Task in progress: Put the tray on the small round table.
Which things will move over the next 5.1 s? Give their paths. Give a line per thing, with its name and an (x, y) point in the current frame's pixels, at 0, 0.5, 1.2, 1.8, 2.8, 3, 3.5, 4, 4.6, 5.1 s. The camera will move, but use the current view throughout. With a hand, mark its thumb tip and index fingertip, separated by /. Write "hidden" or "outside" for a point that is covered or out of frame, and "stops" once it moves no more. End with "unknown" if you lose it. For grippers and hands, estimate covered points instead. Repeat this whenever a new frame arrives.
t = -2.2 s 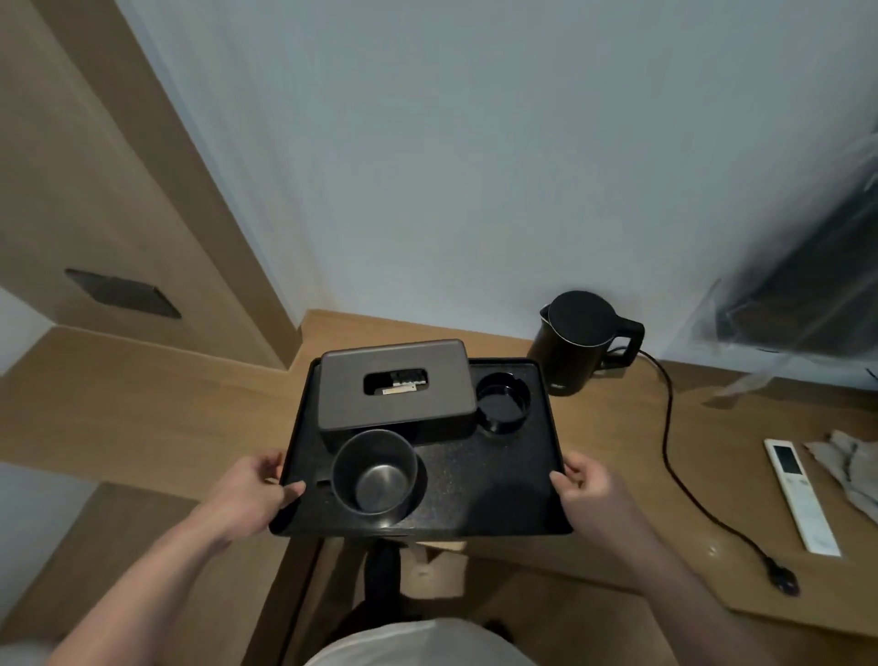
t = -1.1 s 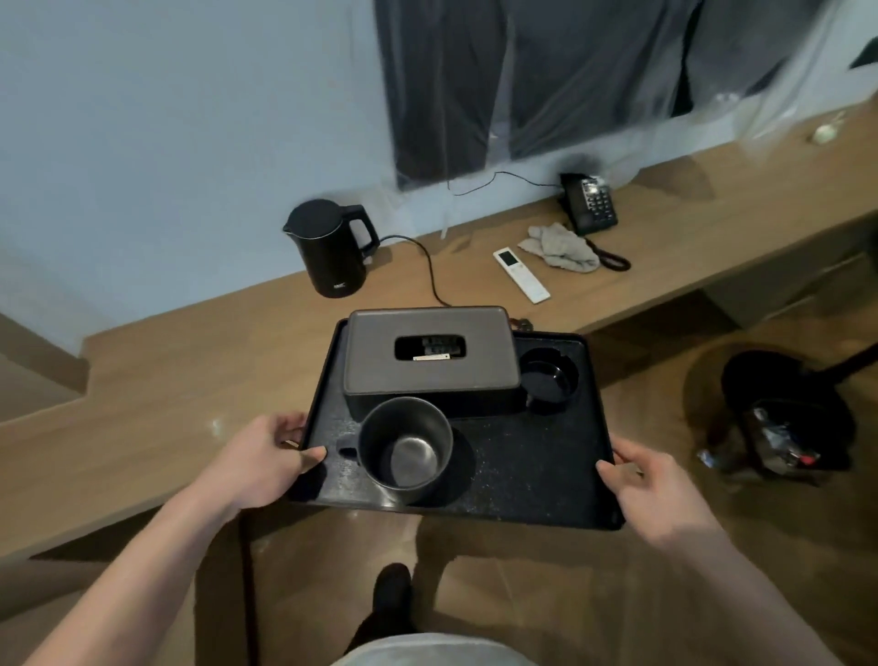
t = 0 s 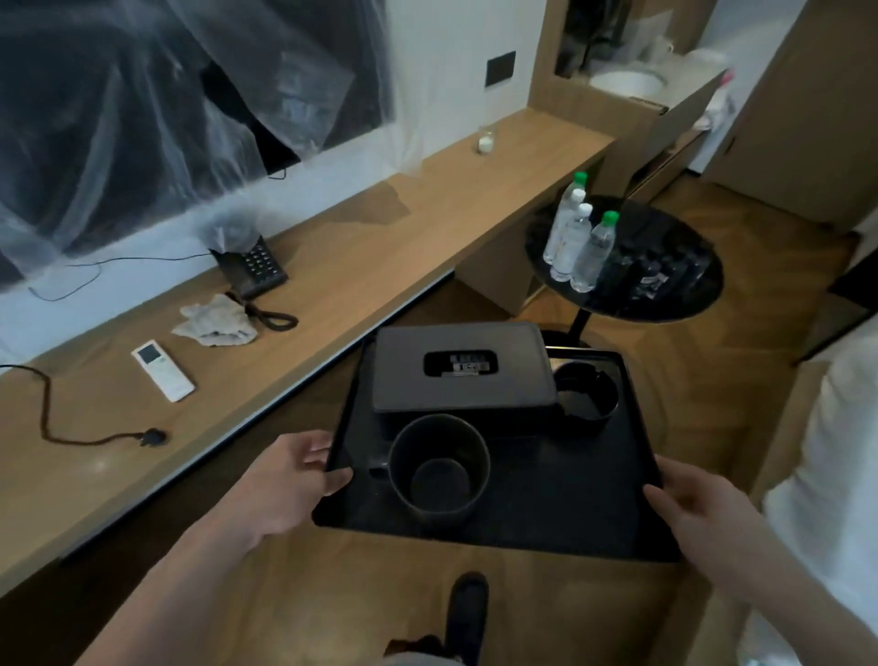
black tray with tissue box, mug and ashtray: (494, 442) (547, 374) (565, 301) (599, 267) (612, 250) (608, 264) (583, 299) (564, 302) (547, 297) (553, 274)
left hand: (350, 468)/(362, 449) (496, 342)/(505, 327) (647, 256)/(641, 246) (710, 193)/(701, 187) (719, 202)/(709, 203) (702, 220)/(692, 221) (660, 244)/(645, 249) (623, 243)/(609, 249) (627, 237)/(599, 245) (694, 186)/(669, 186)
right hand: (644, 480)/(633, 451) (738, 344)/(726, 322) (812, 192)/(808, 183) (783, 148)/(772, 149) (735, 155)/(723, 158) (722, 171)/(710, 175) (681, 191)/(672, 193) (648, 197)/(643, 198) (634, 192)/(619, 191) (663, 186)/(642, 185)

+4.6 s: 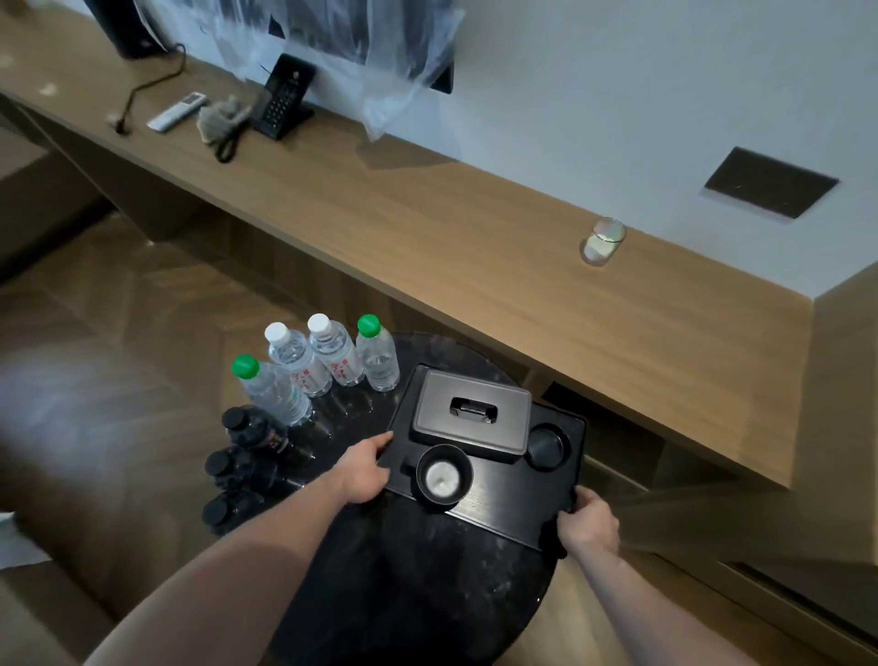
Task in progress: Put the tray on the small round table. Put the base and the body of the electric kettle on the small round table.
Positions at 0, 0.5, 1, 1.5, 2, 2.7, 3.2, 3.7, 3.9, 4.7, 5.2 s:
black tray with tissue box, mug and ashtray: (486, 457) (486, 442) (534, 416) (534, 416) (534, 416) hidden hidden hidden hidden hidden hidden
left hand: (386, 476)/(388, 438) (357, 543)/(379, 494) outside outside outside outside outside outside outside outside outside
right hand: (563, 513)/(572, 488) (505, 539)/(520, 500) (126, 595)/(119, 523) outside outside outside outside outside outside outside outside

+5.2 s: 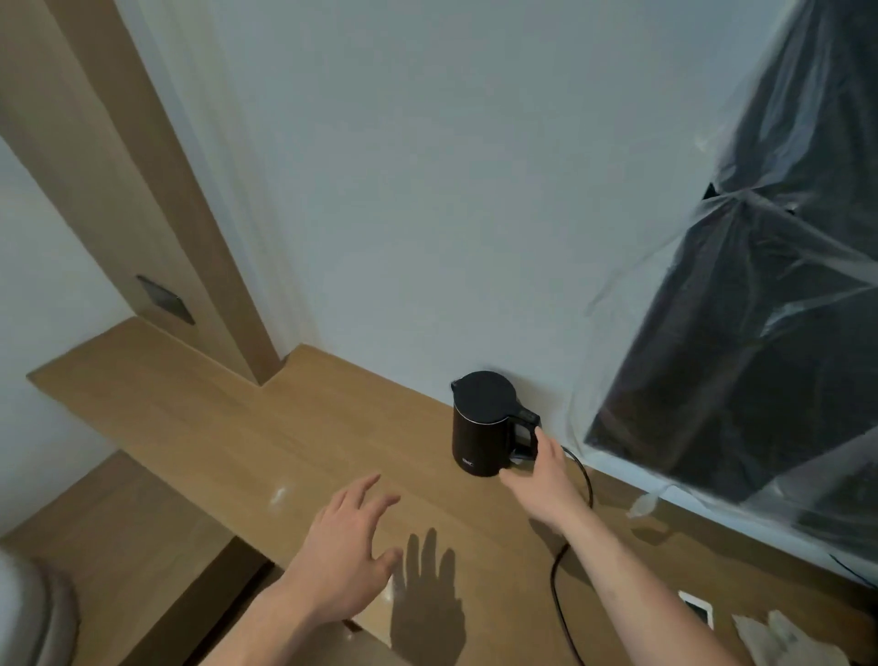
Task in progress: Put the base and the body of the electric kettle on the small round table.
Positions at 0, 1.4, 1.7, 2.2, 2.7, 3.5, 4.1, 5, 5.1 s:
black electric kettle body: (486, 423) (483, 418) (424, 408) (339, 410) (331, 403) (336, 395) (322, 575) outside outside
round black kettle base with cord: hidden hidden (473, 422) (469, 429) (432, 415) (350, 409) outside hidden hidden
left hand: (406, 539)/(404, 484) (474, 430)/(478, 443) (405, 427)/(412, 443) (327, 416)/(334, 438) (291, 414)/(308, 423) (239, 430)/(268, 454) outside unknown
right hand: (502, 469)/(540, 425) (525, 543)/(535, 516) (503, 513)/(513, 489) (466, 443)/(514, 459) (457, 439)/(471, 442) (445, 440)/(450, 432) outside unknown

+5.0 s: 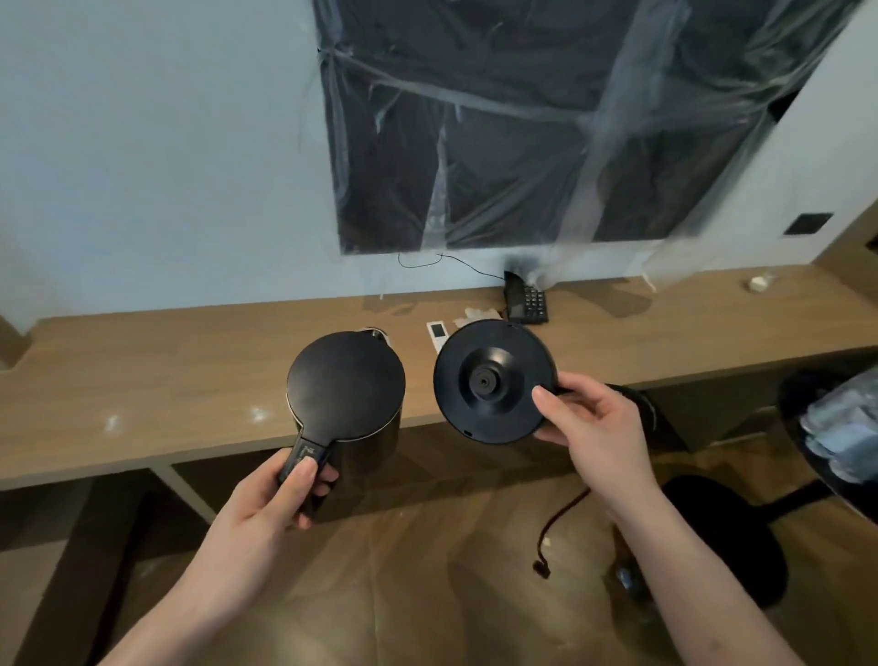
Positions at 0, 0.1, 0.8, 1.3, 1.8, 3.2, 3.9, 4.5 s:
black electric kettle body: (346, 395) (385, 404) (821, 461) outside outside outside outside outside
round black kettle base with cord: (494, 382) (548, 410) outside outside outside outside outside outside
left hand: (306, 464)/(334, 471) (346, 474)/(371, 477) (837, 505)/(770, 509) outside outside outside outside outside
right hand: (537, 395)/(541, 372) (572, 415)/(577, 396) outside outside outside outside outside outside

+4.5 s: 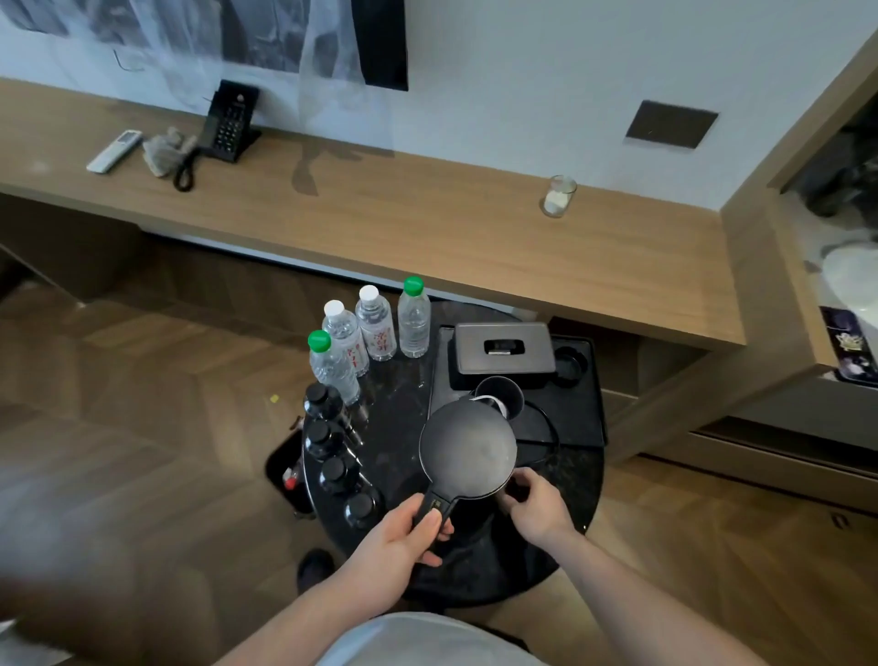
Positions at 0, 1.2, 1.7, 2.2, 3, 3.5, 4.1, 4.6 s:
black electric kettle body: (466, 456) (459, 482) (465, 481) (472, 499) (477, 454) (455, 455) (427, 456) (376, 457)
round black kettle base with cord: (480, 514) (476, 531) (475, 534) (474, 525) (473, 509) hidden hidden hidden
left hand: (441, 514)/(448, 525) (437, 525)/(432, 544) (435, 522)/(429, 541) (448, 530)/(436, 553) (448, 455)/(432, 471) (393, 471)/(395, 465) (365, 460)/(383, 441) (133, 448)/(158, 393)
right hand: (501, 499)/(505, 480) (500, 531)/(508, 503) (475, 537)/(487, 514) (468, 547)/(489, 513) (452, 515)/(479, 498) (439, 511)/(470, 496) (456, 505)/(470, 483) (280, 422)/(273, 378)

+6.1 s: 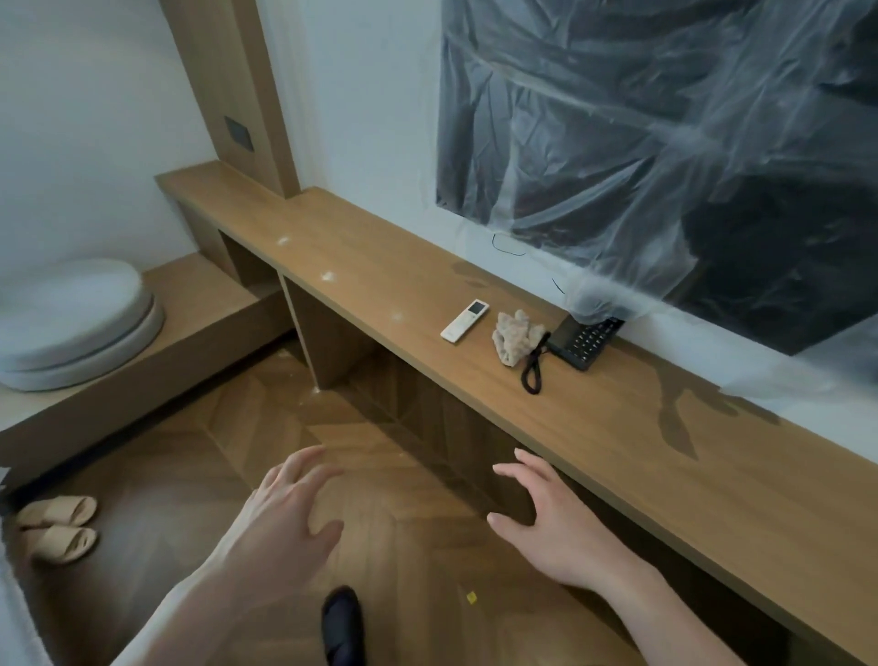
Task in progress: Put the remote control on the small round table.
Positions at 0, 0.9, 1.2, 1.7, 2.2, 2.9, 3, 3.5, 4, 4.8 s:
white remote control: (465, 320) (465, 320) (465, 320) (462, 323) (459, 366) (583, 548) (619, 613) outside outside outside
left hand: (341, 521)/(347, 463) (326, 337)/(336, 315) (338, 310)/(347, 295) (356, 294)/(362, 286) (371, 331)/(388, 313) (449, 433)/(471, 406) (473, 473)/(494, 441) outside/(585, 641) outside outside
right hand: (486, 510)/(490, 461) (422, 356)/(444, 338) (437, 319)/(463, 315) (444, 334)/(464, 335) (444, 377)/(453, 379) (556, 570)/(562, 564) (591, 646)/(593, 632) outside outside outside

